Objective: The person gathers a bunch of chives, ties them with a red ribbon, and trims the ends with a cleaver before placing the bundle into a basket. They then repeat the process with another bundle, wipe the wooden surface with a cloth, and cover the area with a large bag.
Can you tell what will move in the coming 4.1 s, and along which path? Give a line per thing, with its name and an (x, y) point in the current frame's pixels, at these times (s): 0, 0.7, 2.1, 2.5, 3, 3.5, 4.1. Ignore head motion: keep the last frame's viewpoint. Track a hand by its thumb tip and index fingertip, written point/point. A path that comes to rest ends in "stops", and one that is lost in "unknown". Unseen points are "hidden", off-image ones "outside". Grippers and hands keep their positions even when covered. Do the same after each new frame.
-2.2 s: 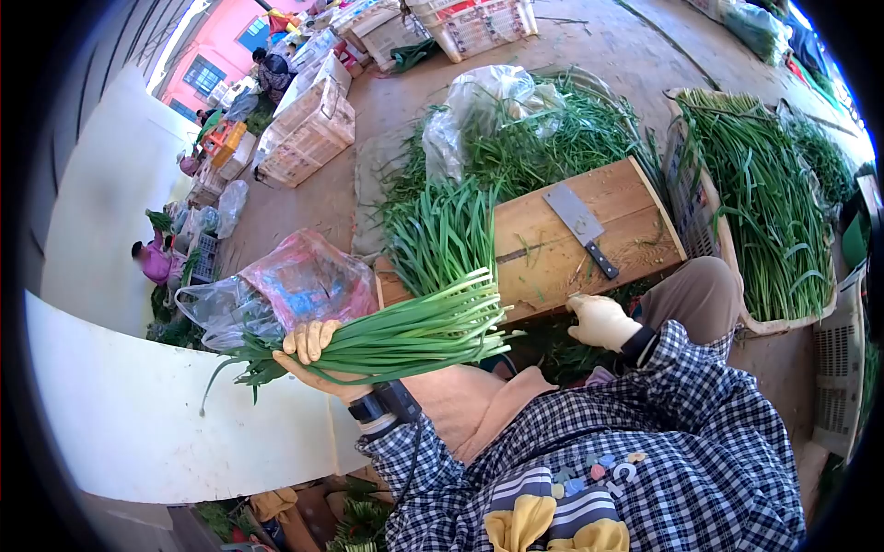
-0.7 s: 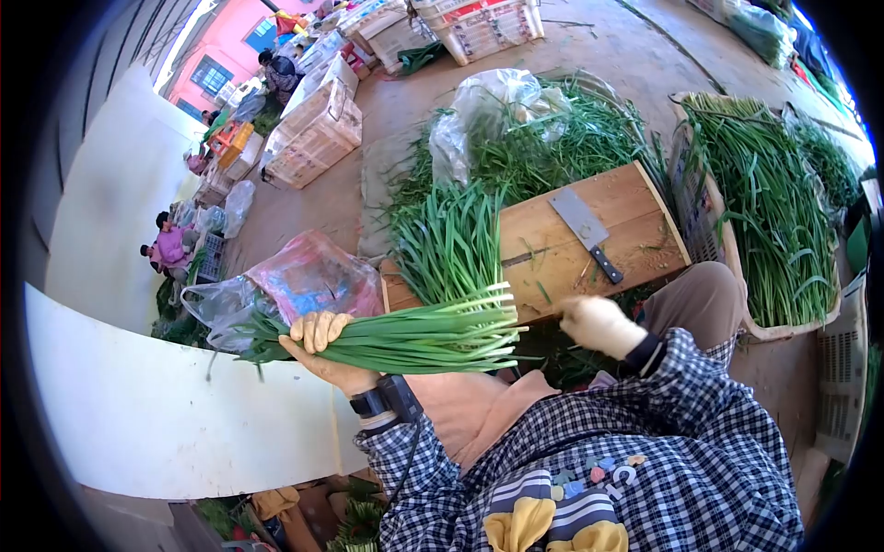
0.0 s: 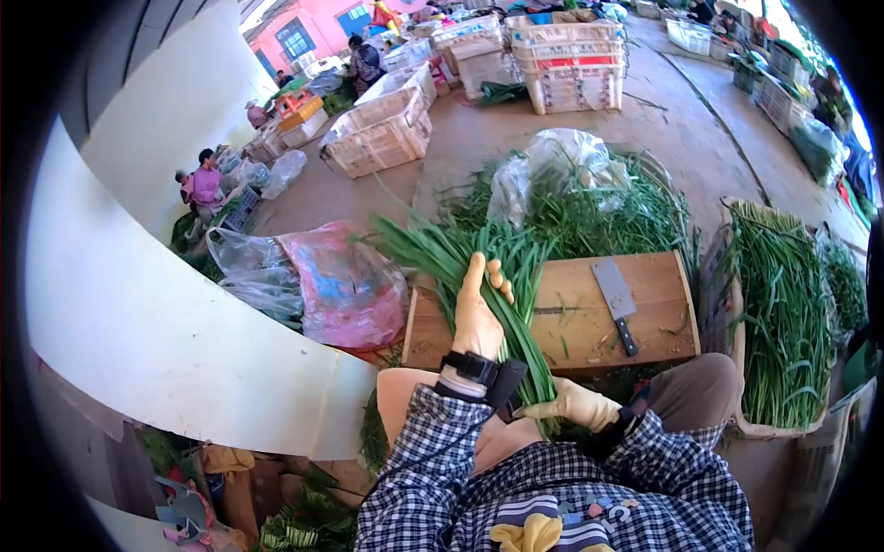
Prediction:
small bunch of chives: (490, 297) (561, 313) (584, 309) (589, 314) (601, 330) (567, 291) (457, 279)
single chive leaf: hidden hidden (661, 256) (667, 333) (684, 194) hidden hidden
left hand: (475, 252)/(494, 264) (575, 363)/(584, 351) (574, 363)/(575, 360) (591, 363)/(594, 350) (583, 394)/(588, 381) (569, 367)/(573, 361) (474, 313)/(459, 308)
right hand: (527, 415)/(517, 385) (560, 393)/(543, 388) (642, 267)/(653, 288) (659, 322)/(658, 330) (687, 163)/(679, 175) (637, 255)/(637, 252) (469, 349)/(490, 343)

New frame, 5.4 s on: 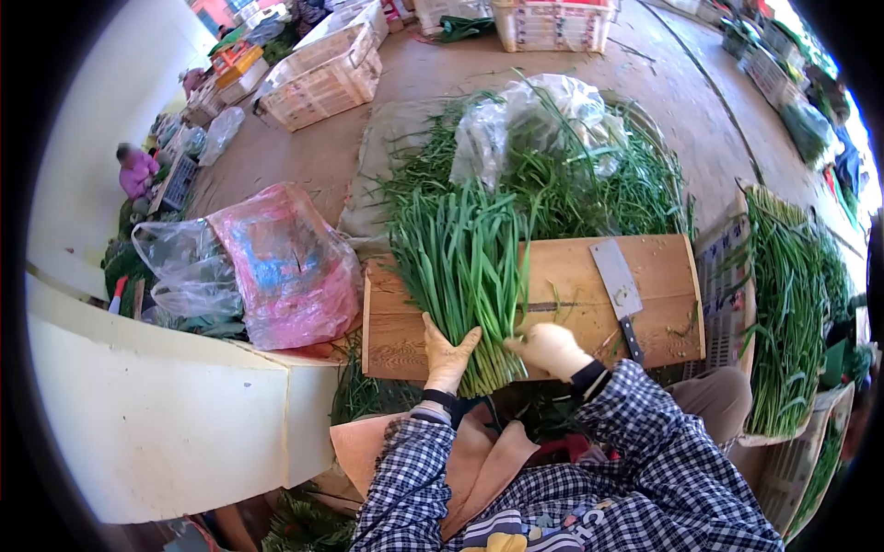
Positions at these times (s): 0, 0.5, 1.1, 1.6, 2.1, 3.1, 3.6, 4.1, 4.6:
right hand: (508, 339)/(520, 333) (430, 226)/(423, 224) (427, 238)/(432, 235) (414, 219)/(420, 226) (424, 223)/(416, 220) (704, 494)/(700, 495) (646, 480)/(644, 479) (642, 471)/(641, 467) (642, 428)/(643, 427)

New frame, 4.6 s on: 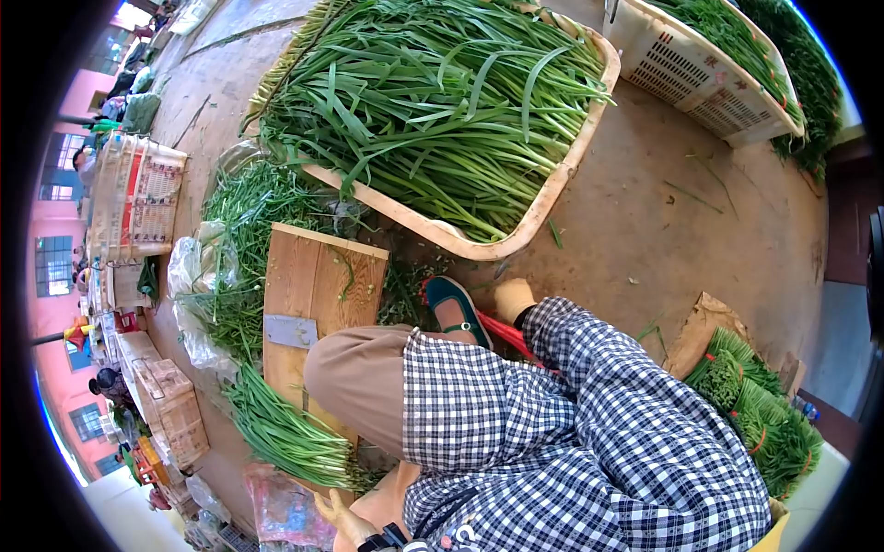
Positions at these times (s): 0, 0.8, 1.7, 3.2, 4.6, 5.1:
red ribbon: hidden (516, 338) (510, 335) (525, 167) (307, 432) (322, 431)
left hand: (332, 488)/(316, 488) (332, 483)/(318, 483) (335, 483)/(322, 480) (299, 467)/(300, 438) (285, 483)/(279, 480) (320, 461)/(329, 447)
right hand: (497, 298)/(499, 294) (540, 338)/(539, 344) (526, 328)/(527, 333) (666, 285)/(670, 314) (319, 380)/(321, 379) (330, 407)/(323, 403)

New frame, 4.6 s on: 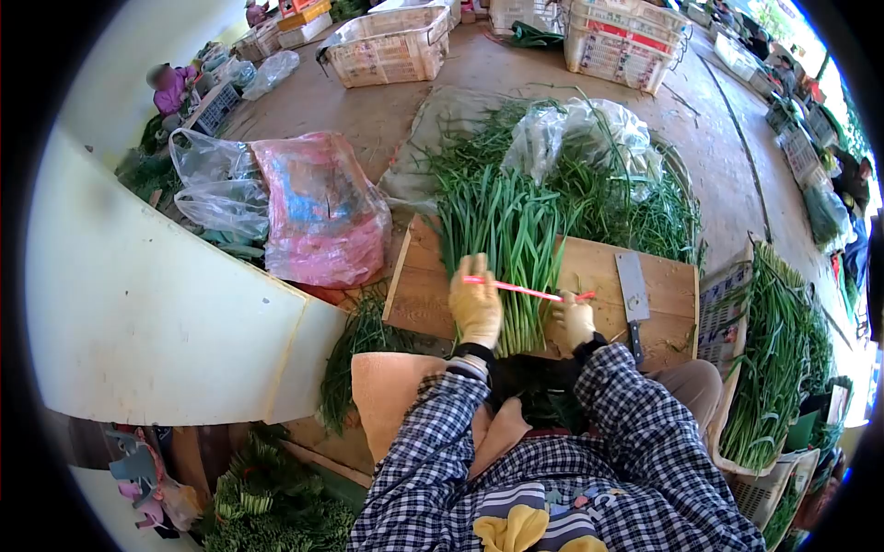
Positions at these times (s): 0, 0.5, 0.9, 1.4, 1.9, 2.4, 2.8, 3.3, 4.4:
large bunch of chives: (506, 257) (507, 271) (546, 303) (557, 300) (561, 310) (557, 310) (558, 317) (677, 235) (565, 268)
red ribbon: (525, 290) (519, 304) (552, 351) (568, 338) (571, 338) (565, 339) (565, 345) (558, 267) (508, 267)
left hand: (486, 269)/(477, 254) (480, 298)/(493, 308) (522, 342)/(530, 348) (533, 335)/(561, 342) (542, 335)/(580, 349) (525, 349)/(563, 356) (541, 343)/(568, 356) (601, 335)/(596, 295) (542, 313)/(510, 270)
right hand: (559, 295)/(552, 293) (552, 318)/(552, 307) (587, 360)/(579, 346) (584, 350)/(570, 349) (576, 365)/(568, 366) (590, 356)/(579, 358) (572, 369)/(565, 369) (618, 342)/(613, 324) (553, 325)/(551, 314)

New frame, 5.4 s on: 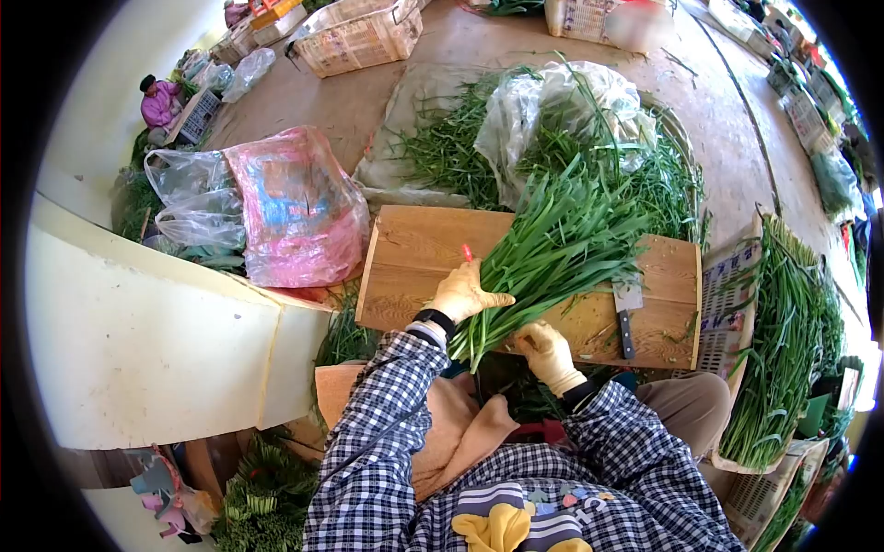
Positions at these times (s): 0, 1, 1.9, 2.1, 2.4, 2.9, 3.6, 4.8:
large bunch of chives: (541, 262) (555, 271) (544, 261) (548, 255) (563, 249) (565, 259) (568, 282) (551, 277)
red ribbon: (468, 255) (498, 270) (489, 267) (496, 278) (499, 298) (503, 311) (501, 327) (504, 311)
left hand: (513, 300)/(480, 258) (484, 316)/(503, 259) (502, 320)/(489, 259) (509, 312)/(490, 266) (512, 312)/(489, 277) (514, 319)/(483, 272) (511, 333)/(494, 293) (495, 309)/(485, 281)
right hand: (519, 333)/(522, 330) (495, 327)/(493, 330) (490, 281)/(487, 291) (495, 266)/(495, 269) (483, 263)/(487, 257) (490, 274)/(493, 282) (495, 304)/(499, 300) (505, 321)/(496, 340)

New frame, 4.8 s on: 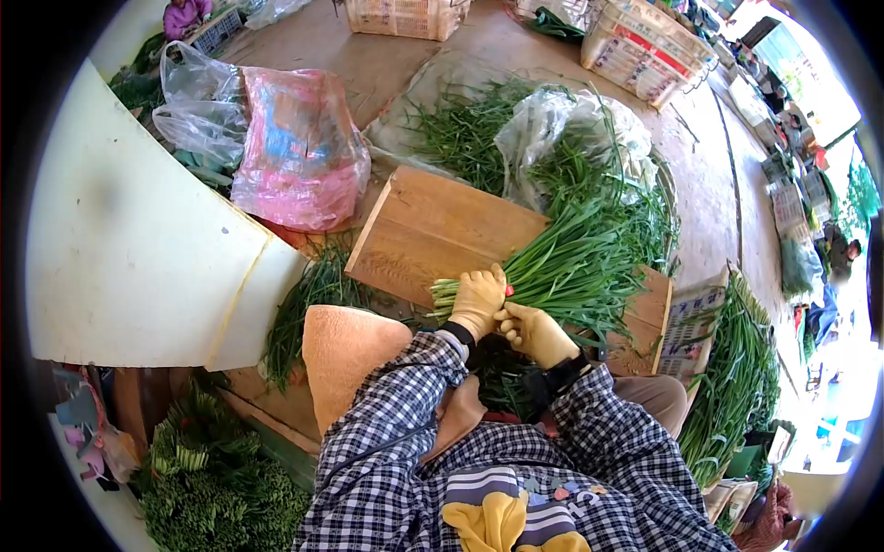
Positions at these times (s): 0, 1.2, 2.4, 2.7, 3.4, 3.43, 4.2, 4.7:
left hand: (494, 289)/(492, 260) (508, 309)/(499, 253) (506, 301)/(494, 259) (506, 307)/(494, 261) (507, 300)/(495, 260) (507, 297)/(495, 259) (496, 295)/(494, 263) (502, 317)/(493, 265)
right hand: (511, 299)/(501, 315) (504, 297)/(506, 292) (505, 301)/(510, 297) (505, 302)/(496, 264) (513, 298)/(516, 296) (513, 299)/(516, 297) (506, 310)/(501, 323) (515, 315)/(519, 308)

